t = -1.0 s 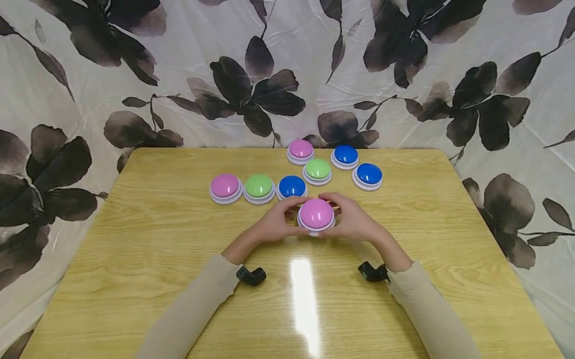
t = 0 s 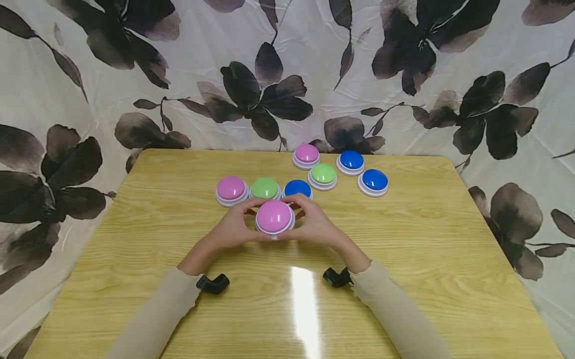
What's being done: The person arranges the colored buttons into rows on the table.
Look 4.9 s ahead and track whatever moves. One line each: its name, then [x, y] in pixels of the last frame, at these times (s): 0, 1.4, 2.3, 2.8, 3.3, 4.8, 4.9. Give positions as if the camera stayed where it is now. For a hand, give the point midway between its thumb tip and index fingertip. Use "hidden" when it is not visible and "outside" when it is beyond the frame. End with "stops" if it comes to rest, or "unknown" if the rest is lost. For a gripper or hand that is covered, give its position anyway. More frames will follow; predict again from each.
pink button with white base: [275, 217] [208, 186] [190, 178] [189, 182] [196, 187] stops
left hand: [264, 218] [197, 188] [183, 180] [182, 184] [187, 187] stops
right hand: [270, 217] [207, 187] [191, 177] [191, 182] [196, 186] stops

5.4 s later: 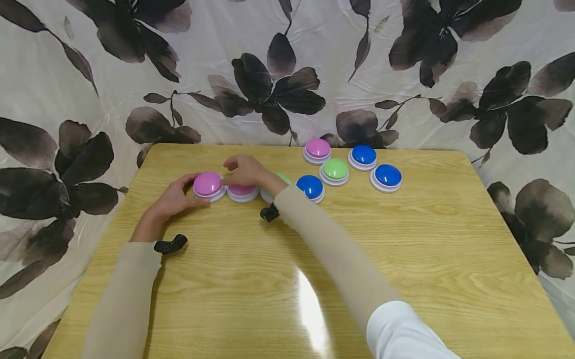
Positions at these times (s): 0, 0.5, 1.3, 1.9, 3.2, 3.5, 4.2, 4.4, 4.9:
green button with white base: [334, 171] [334, 171] [334, 171] [334, 171] [338, 171] [343, 173] [354, 188] [353, 195] [343, 215]
left hand: [199, 186] [187, 176] [229, 181] [272, 187] [307, 211] [312, 212] [327, 206] [330, 205] [324, 214]
right hand: [216, 175] [250, 162] [323, 162] [335, 170] [330, 171] [334, 173] [345, 189] [345, 196] [335, 215]

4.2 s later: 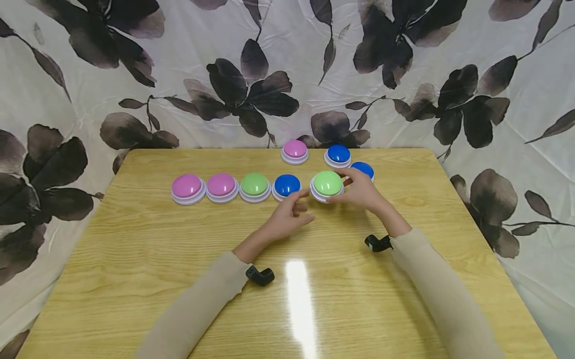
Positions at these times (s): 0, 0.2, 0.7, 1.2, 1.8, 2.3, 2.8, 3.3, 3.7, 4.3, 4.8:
green button with white base: [327, 184] [327, 191] [317, 210] [302, 218] [293, 215] stops
left hand: [303, 202] [306, 201] [300, 210] [288, 218] [279, 217] [276, 216] [276, 216] [277, 217] [276, 217] [276, 217] [266, 206]
right hand: [319, 186] [319, 192] [310, 210] [295, 219] [287, 216] [284, 215] [284, 216] [285, 217] [284, 216] [285, 215] [297, 199]

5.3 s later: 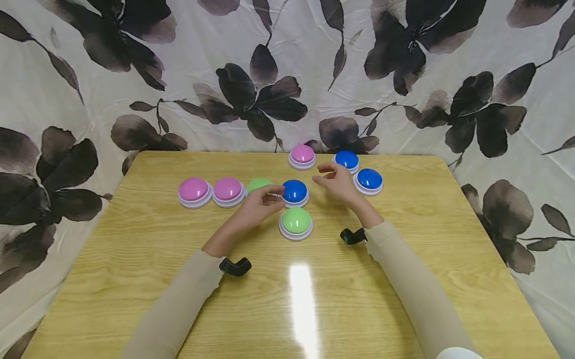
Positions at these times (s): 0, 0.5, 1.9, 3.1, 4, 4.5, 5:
pink button with white base: [302, 156] [302, 156] [302, 155] [299, 156] [281, 184] [271, 208] [264, 216]
left hand: [276, 196] [281, 188] [281, 166] [276, 163] [265, 186] [256, 210] [251, 216]
right hand: [307, 173] [300, 157] [297, 157] [291, 157] [274, 184] [267, 208] [259, 217]

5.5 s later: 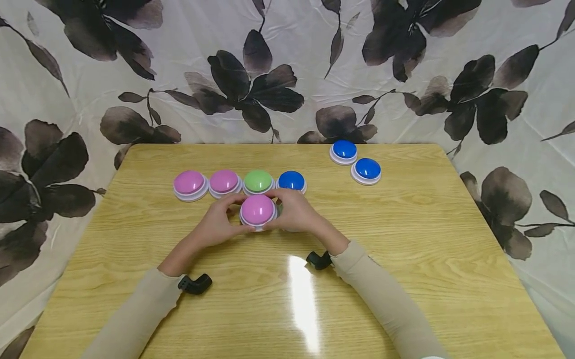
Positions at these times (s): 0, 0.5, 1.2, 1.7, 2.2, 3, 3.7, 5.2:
left hand: [246, 213] [246, 216] [247, 217] [247, 216] [247, 217] [247, 216] [233, 212] [277, 204]
right hand: [253, 212] [253, 214] [254, 216] [254, 215] [254, 216] [255, 216] [262, 204] [351, 154]

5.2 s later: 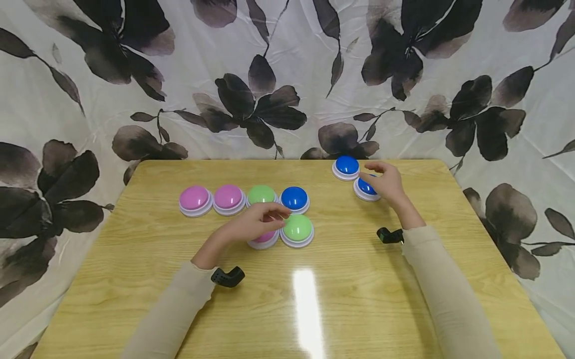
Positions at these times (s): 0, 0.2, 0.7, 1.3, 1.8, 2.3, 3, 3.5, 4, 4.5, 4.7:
blue button with white base: [367, 186] [367, 186] [369, 185] [369, 184] [368, 184] [368, 185] [358, 187] [353, 189] [347, 195] [328, 204] [316, 207]
left hand: [280, 218] [292, 219] [321, 226] [337, 216] [340, 211] [334, 212] [330, 200] [330, 193] [331, 193] [312, 202] [301, 206]
right hand: [353, 169] [357, 171] [359, 179] [359, 182] [360, 185] [359, 185] [348, 187] [344, 189] [337, 195] [323, 204] [313, 208]

